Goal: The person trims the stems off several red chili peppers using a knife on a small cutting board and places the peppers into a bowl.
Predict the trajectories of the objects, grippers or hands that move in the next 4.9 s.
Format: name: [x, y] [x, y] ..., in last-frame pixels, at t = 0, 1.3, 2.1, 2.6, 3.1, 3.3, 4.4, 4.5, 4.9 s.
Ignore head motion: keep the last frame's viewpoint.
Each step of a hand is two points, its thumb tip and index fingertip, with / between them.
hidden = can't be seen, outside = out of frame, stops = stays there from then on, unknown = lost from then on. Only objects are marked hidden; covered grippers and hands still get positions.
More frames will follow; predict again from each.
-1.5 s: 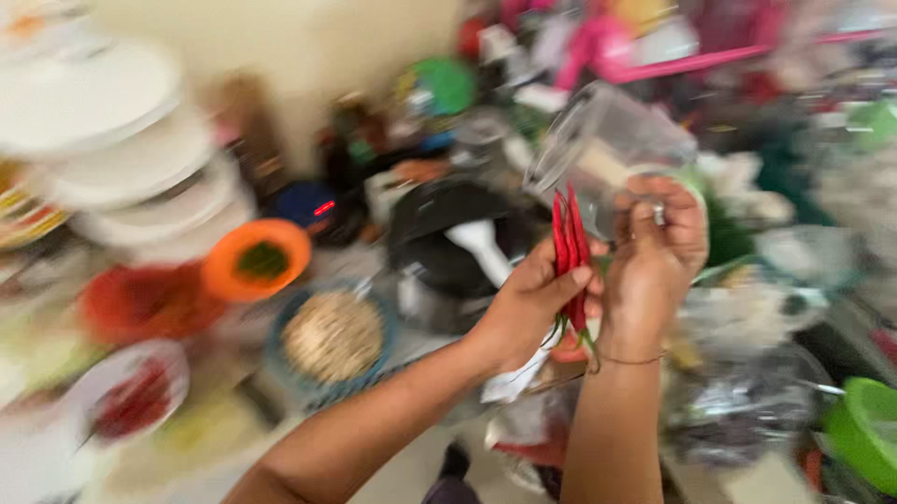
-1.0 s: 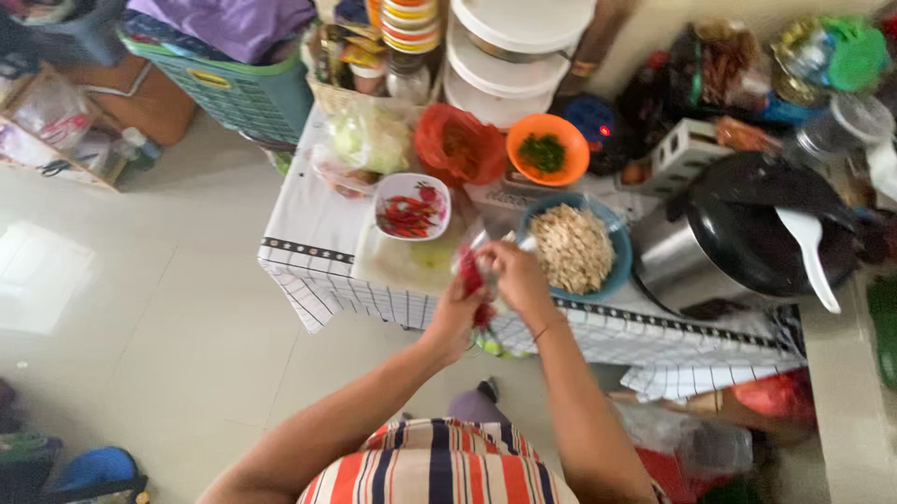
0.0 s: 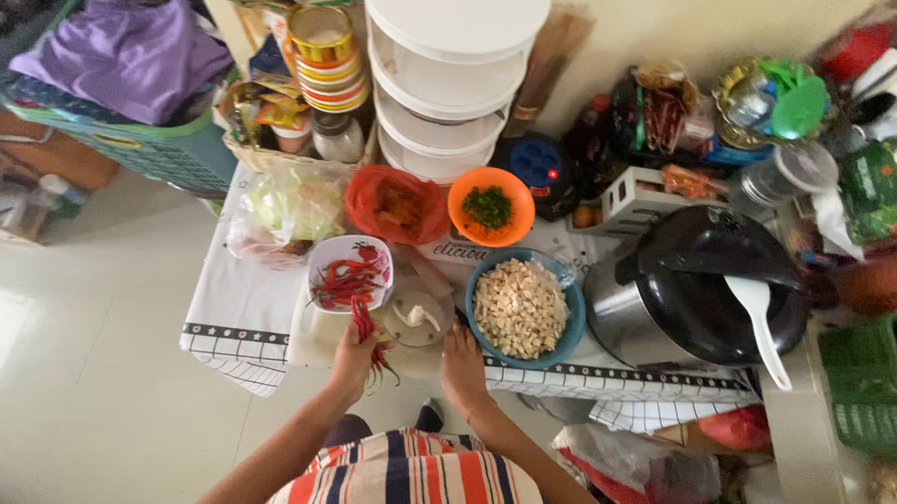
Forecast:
bunch of long red chili peppers: [366, 329] [365, 307] [403, 334] [409, 329] [388, 324] [375, 312] [348, 289] [355, 291] [385, 322]
large kitchen knife with black handle: [451, 304] [483, 338] [445, 286] [475, 269] [455, 237] [452, 216] [411, 211] [406, 249] [411, 317]
left hand: [377, 332]/[376, 322] [369, 302]/[375, 305] [409, 335]/[407, 339] [418, 335]/[413, 339] [400, 315]/[405, 311] [388, 301]/[391, 302] [354, 282]/[361, 280] [360, 285]/[368, 288] [395, 309]/[404, 315]
right hand: [451, 354]/[451, 330] [456, 383]/[472, 369] [418, 322]/[419, 323] [439, 315]/[447, 293] [418, 284]/[427, 271] [414, 258]/[428, 247] [412, 239]/[414, 251] [413, 278]/[409, 272] [422, 331]/[416, 345]

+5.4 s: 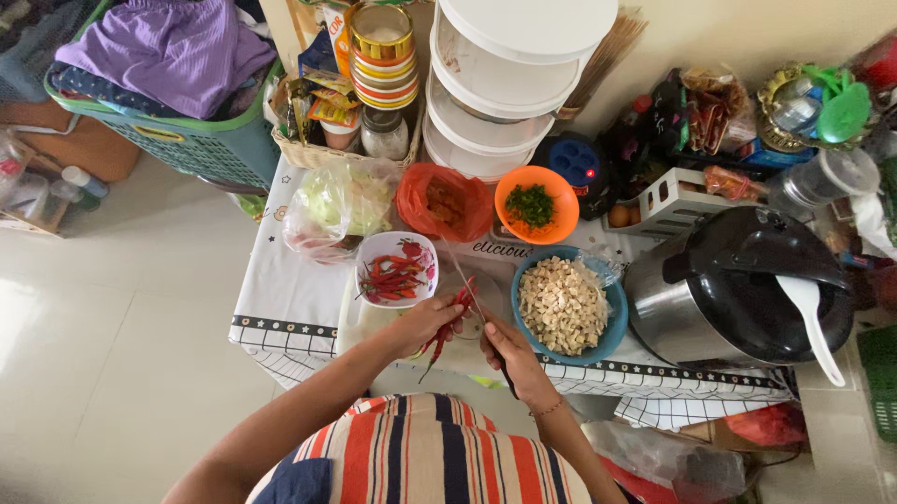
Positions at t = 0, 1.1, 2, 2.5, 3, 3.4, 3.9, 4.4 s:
bunch of long red chili peppers: [450, 321] [443, 319] [442, 324] [444, 313] [461, 306] [460, 309] [448, 298] [445, 322]
large kitchen knife with black handle: [478, 312] [480, 317] [475, 319] [475, 303] [494, 282] [501, 278] [480, 310] [461, 302]
left hand: [460, 306]/[469, 314] [464, 308]/[458, 323] [469, 313]/[455, 326] [464, 298]/[463, 309] [470, 315]/[466, 266] [467, 319]/[470, 300] [454, 297]/[453, 304] [461, 309]/[467, 316]
right hand: [488, 324]/[475, 305] [483, 325]/[471, 309] [485, 331]/[476, 315] [488, 327]/[481, 325] [474, 306]/[474, 311] [472, 300]/[473, 306] [493, 325]/[481, 310] [479, 331]/[472, 312]

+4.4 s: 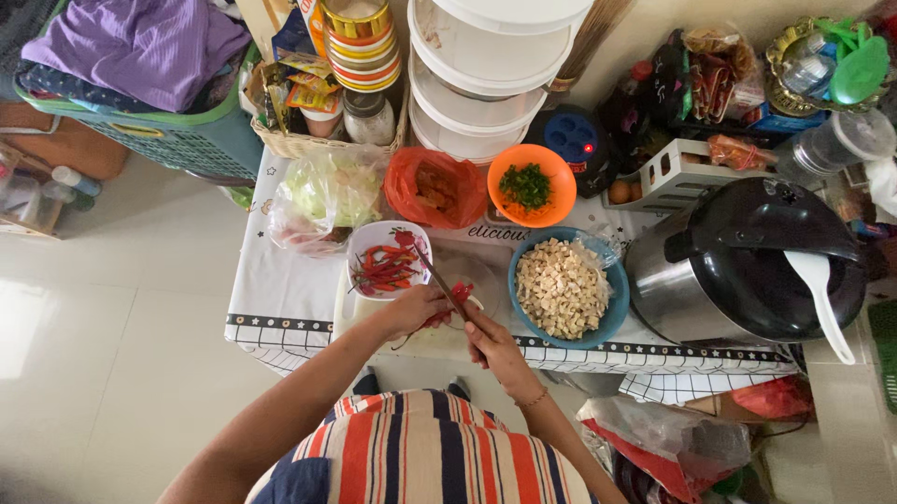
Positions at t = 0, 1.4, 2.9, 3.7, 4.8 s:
bunch of long red chili peppers: [436, 318] [436, 319] [433, 327] [445, 317] [453, 299]
large kitchen knife with black handle: [451, 297] [447, 296] [445, 310] [469, 312] [490, 267]
left hand: [452, 304]/[458, 310] [455, 304]/[464, 311] [454, 323]/[443, 334] [457, 314]/[456, 319] [455, 306]/[452, 309]
right hand: [470, 326]/[463, 306] [467, 324]/[457, 307] [464, 334]/[457, 313] [475, 322]/[468, 312] [467, 289]/[465, 295]

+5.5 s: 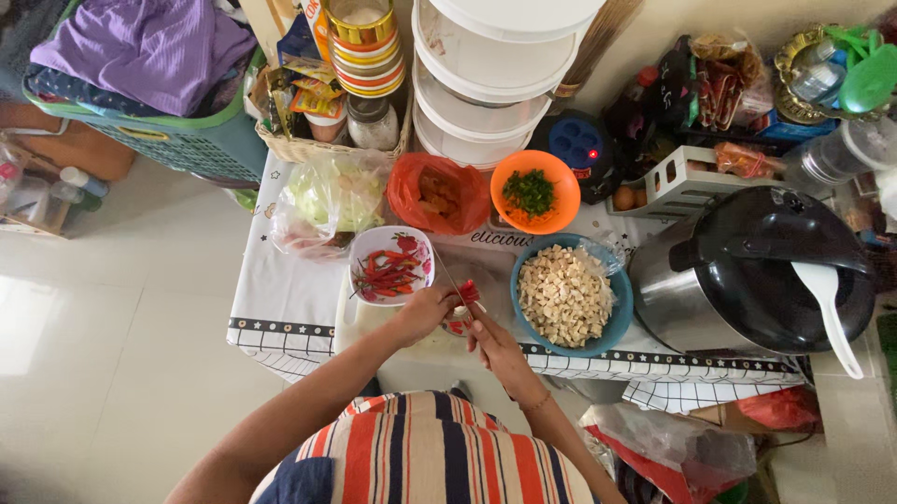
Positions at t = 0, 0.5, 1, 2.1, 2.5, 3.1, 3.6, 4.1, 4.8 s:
bunch of long red chili peppers: [448, 308] [450, 316] [447, 325] [448, 321] [447, 324] [447, 334] [452, 317] [455, 304] [451, 298]
large kitchen knife with black handle: [467, 307] [462, 301] [455, 307] [462, 311] [466, 323] [466, 330] [485, 309] [493, 286] [478, 316]
left hand: [454, 299]/[458, 302] [461, 301]/[469, 298] [459, 312]/[459, 321] [461, 309]/[454, 326] [457, 315]/[456, 328] [456, 328]/[452, 337] [457, 310]/[460, 299] [465, 320]/[476, 300] [450, 300]/[455, 298]
right hand: [477, 323]/[468, 303] [474, 322]/[464, 306] [477, 337]/[472, 316] [476, 332]/[467, 320] [471, 326]/[462, 339] [477, 337]/[465, 339] [475, 324]/[476, 345] [469, 303]/[467, 308] [489, 325]/[478, 333]

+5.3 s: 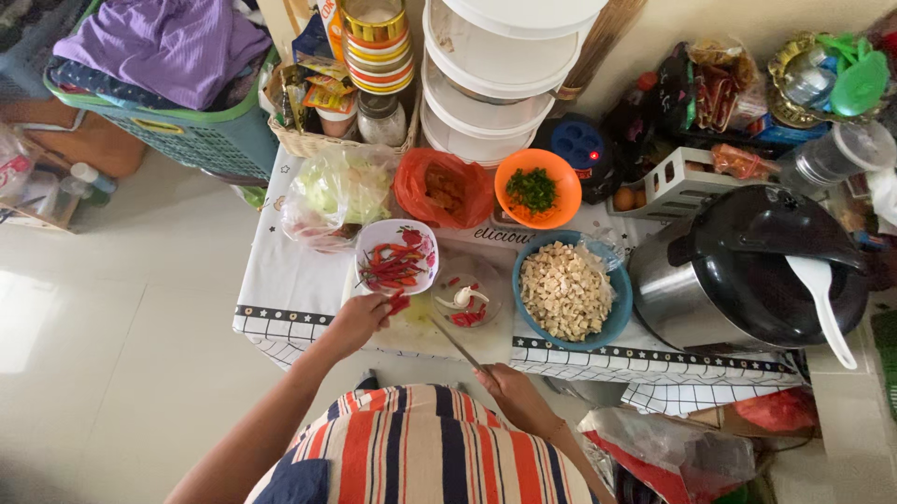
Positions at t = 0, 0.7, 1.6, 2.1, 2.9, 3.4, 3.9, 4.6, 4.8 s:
bunch of long red chili peppers: [394, 304] [429, 297] [423, 301] [422, 303] [413, 308] [415, 311] [414, 301] stops
large kitchen knife with black handle: [462, 351] [479, 334] [456, 340] [455, 345] [453, 327] [462, 346] [471, 345] [467, 342] [463, 342]
left hand: [387, 309]/[388, 315] [426, 310]/[428, 295] [416, 312]/[423, 301] [414, 313]/[419, 307] [404, 308]/[408, 299] [402, 312]/[404, 304] [399, 305]/[401, 298] [402, 313]/[405, 305] [401, 315]/[402, 303]
right hand: [481, 370]/[478, 371] [490, 368]/[494, 345] [475, 377]/[480, 369] [465, 384]/[473, 372] [471, 364]/[478, 355] [484, 386]/[493, 378] [492, 380]/[502, 374] [490, 378]/[500, 370] [482, 379]/[492, 371]

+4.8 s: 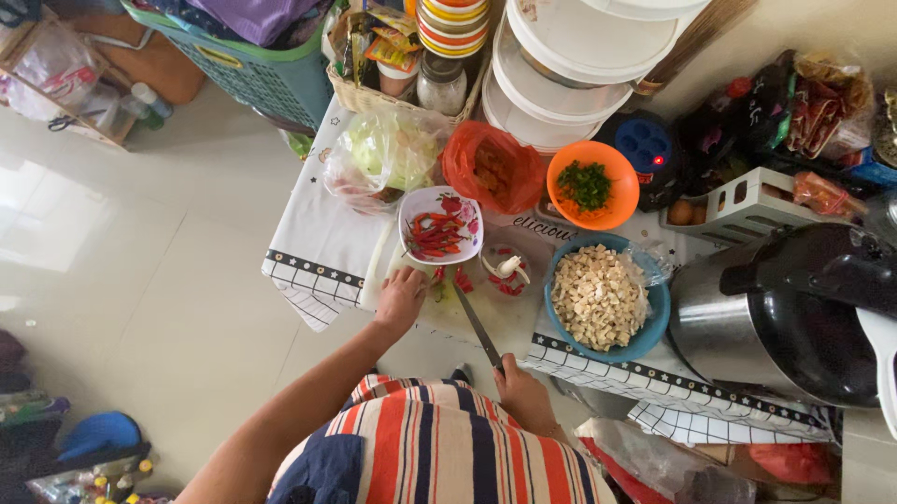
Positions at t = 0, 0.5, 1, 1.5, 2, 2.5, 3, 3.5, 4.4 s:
large kitchen knife with black handle: [481, 332] [476, 336] [460, 335] [475, 327] [465, 334] [461, 329] [460, 333] [455, 336] [490, 315]
left hand: [423, 293]/[426, 282] [434, 299]/[437, 270] [412, 284]/[415, 271] [418, 304]/[427, 290] [426, 303]/[432, 294] [428, 303]/[427, 298] [428, 301]/[427, 296] [426, 302]/[427, 299] [465, 252]/[460, 243]
right hand: [494, 372]/[506, 365] [483, 380]/[496, 376] [473, 369]/[483, 364] [486, 365]/[496, 360] [478, 374]/[484, 365] [475, 368]/[476, 354] [474, 373]/[483, 361] [466, 373]/[475, 360] [492, 357]/[505, 350]

